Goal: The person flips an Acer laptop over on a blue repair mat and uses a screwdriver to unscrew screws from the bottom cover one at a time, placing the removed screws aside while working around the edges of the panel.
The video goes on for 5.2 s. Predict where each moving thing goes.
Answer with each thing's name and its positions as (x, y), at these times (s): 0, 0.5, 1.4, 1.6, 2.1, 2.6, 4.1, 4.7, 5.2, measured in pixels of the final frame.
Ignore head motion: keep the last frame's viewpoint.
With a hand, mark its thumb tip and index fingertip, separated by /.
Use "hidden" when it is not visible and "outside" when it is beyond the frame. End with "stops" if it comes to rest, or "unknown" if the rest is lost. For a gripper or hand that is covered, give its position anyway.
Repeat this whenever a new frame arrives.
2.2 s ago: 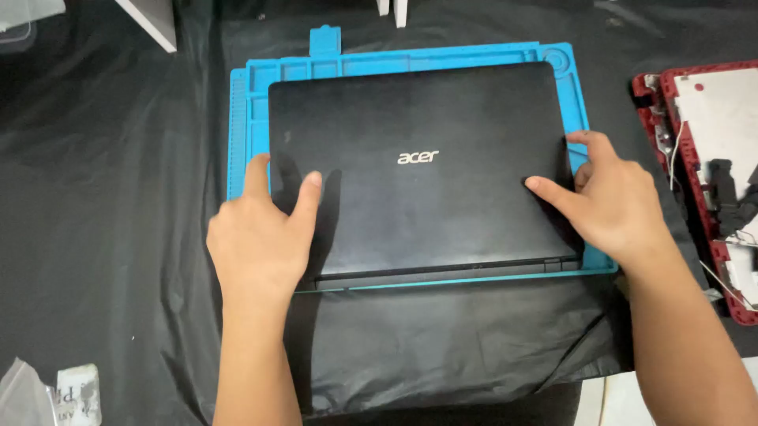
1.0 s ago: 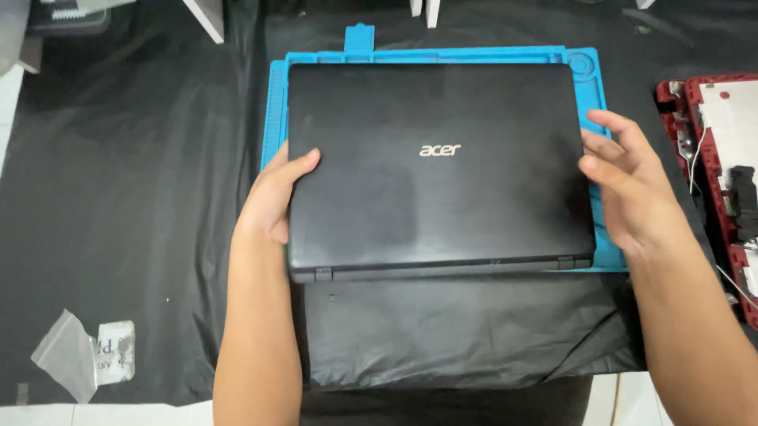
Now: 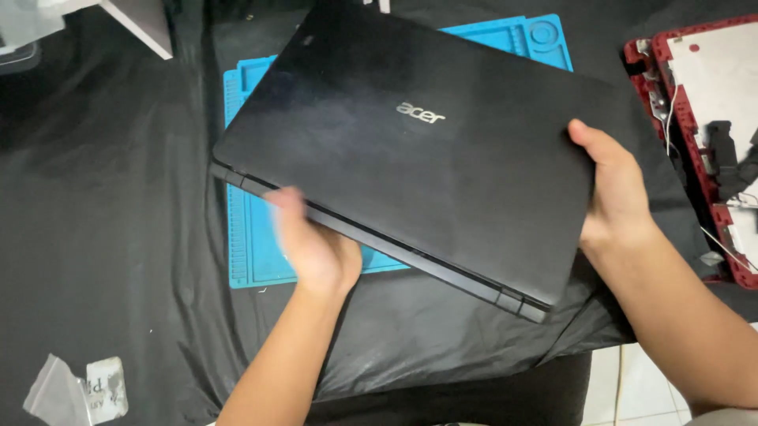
black Acer laptop: (417, 154) (406, 181) (437, 188) (450, 159) (519, 165) (539, 154) (434, 174) (443, 170) (436, 166)
left hand: (251, 200)/(299, 148) (263, 177)/(290, 147) (294, 151)/(332, 145) (257, 157)/(324, 139) (396, 253)/(395, 254) (358, 240)/(339, 223) (316, 175)/(306, 157) (318, 165)/(299, 144) (305, 186)/(281, 162)
right hand: (578, 127)/(544, 127) (653, 110)/(523, 129) (535, 178)/(504, 180) (543, 177)/(509, 167) (580, 220)/(569, 177) (687, 261)/(623, 147) (548, 124)/(552, 116) (540, 133)/(568, 110) outside

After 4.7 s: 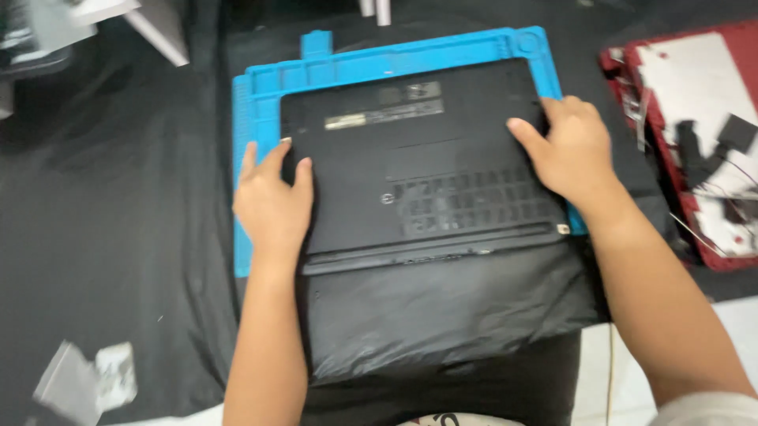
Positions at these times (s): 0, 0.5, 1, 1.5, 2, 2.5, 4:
left hand: (303, 165)/(283, 146) (292, 188)/(268, 165) unknown
right hand: (511, 127)/(537, 105) outside outside outside outside outside outside

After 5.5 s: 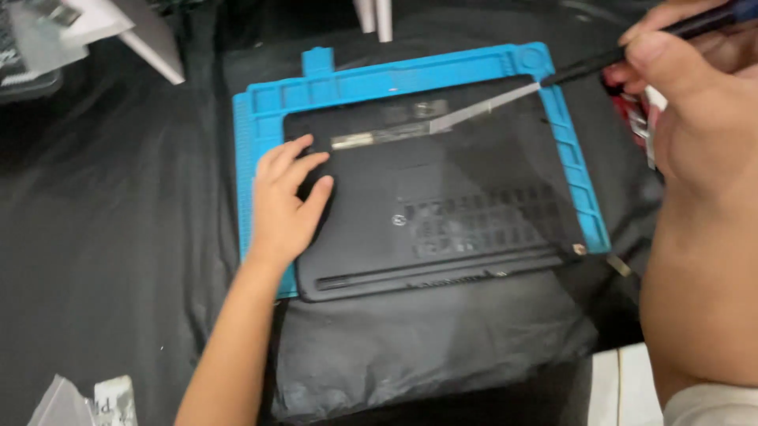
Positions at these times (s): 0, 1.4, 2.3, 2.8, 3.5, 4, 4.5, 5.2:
black screwdriver with blue cap: (586, 67) (397, 155) (394, 176) (396, 169) (392, 150) (389, 139) (395, 131) (386, 154)
left hand: (329, 182)/(325, 160) (312, 166)/(314, 149) stops
right hand: (642, 53)/(651, 40) (382, 173)/(370, 127) (398, 186)/(370, 156) (411, 155)/(394, 104) (390, 156)/(374, 90) (395, 135)/(380, 67) (388, 139)/(381, 71) (387, 140)/(373, 83)

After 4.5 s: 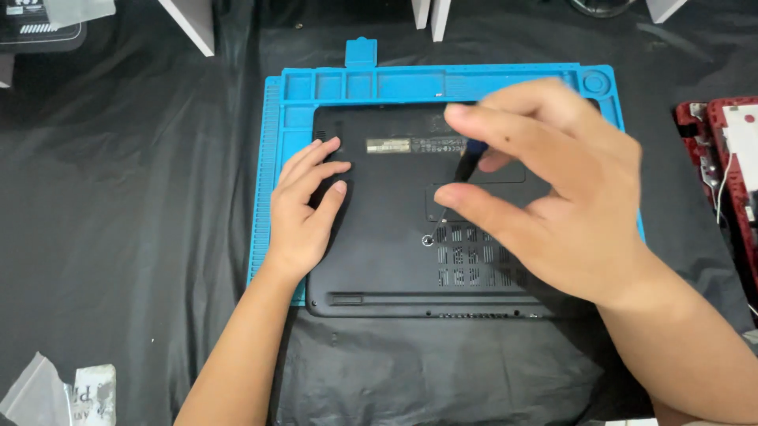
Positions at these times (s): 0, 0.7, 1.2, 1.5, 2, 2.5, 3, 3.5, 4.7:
black screwdriver with blue cap: (464, 172) (449, 194) (518, 143) (518, 140) (546, 127) (552, 124) (485, 160) (453, 230) (291, 264)
tiny screw: hidden hidden (413, 227) (410, 228) (364, 169) (326, 121) (295, 81) stops
left hand: (340, 188)/(346, 168) (340, 186)/(344, 166) (382, 229)/(382, 194) (412, 243)/(403, 231) (346, 169)/(345, 162) (293, 80)/(290, 70) (343, 204)/(343, 181) (336, 209)/(343, 186) (335, 206)/(340, 188)
right hand: (451, 176)/(461, 108) (447, 177)/(449, 118) (555, 133)/(595, 47) (558, 113)/(611, 15) (616, 90)/(591, 89) (604, 90)/(584, 86) (513, 143)/(524, 69) (485, 220)/(480, 150) (307, 240)/(289, 187)

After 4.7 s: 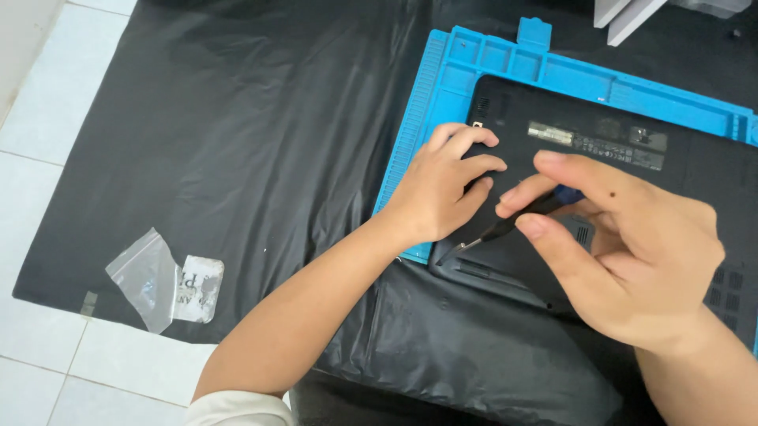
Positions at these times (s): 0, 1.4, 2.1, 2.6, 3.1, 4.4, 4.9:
black screwdriver with blue cap: (503, 227) (495, 265) (493, 248) (493, 245) (503, 246) stops
right hand: (527, 209)/(548, 151) (490, 261)/(509, 234) (493, 254)/(533, 215) (492, 265)/(524, 205) (503, 254)/(532, 221) (501, 259)/(532, 219) (489, 269)/(529, 212)

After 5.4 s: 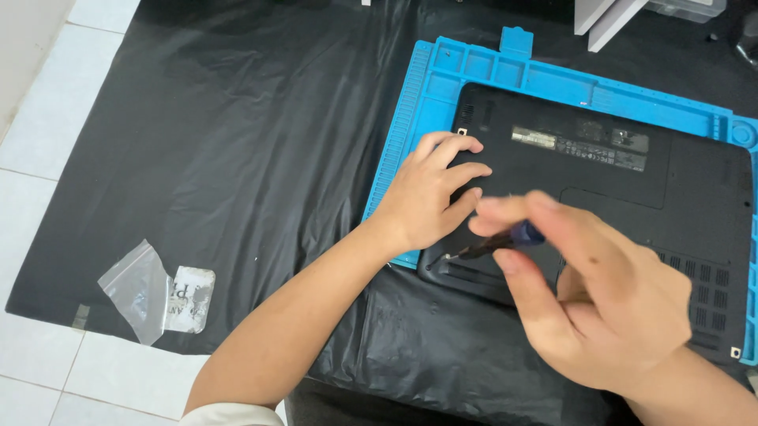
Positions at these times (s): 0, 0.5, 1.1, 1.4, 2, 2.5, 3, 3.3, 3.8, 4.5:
black screwdriver with blue cap: (486, 246) (478, 260) (484, 248) (482, 248) (477, 260) (509, 244) (491, 247) (496, 245) (503, 252) (495, 252)
left hand: (475, 194)/(484, 173) (474, 194)/(483, 172) (474, 194)/(482, 172) (475, 193)/(483, 172) (474, 193)/(482, 171) (464, 176)/(473, 158) (465, 178)/(472, 160) (461, 178)/(473, 161) (461, 183)/(473, 166) (462, 187)/(472, 169)
right hand: (505, 258)/(533, 199) (464, 278)/(502, 231) (496, 262)/(505, 208) (495, 263)/(520, 213) (488, 261)/(513, 228) (533, 224)/(573, 178) (510, 227)/(537, 186) (517, 225)/(536, 189) (535, 232)/(549, 202) (527, 230)/(538, 206)

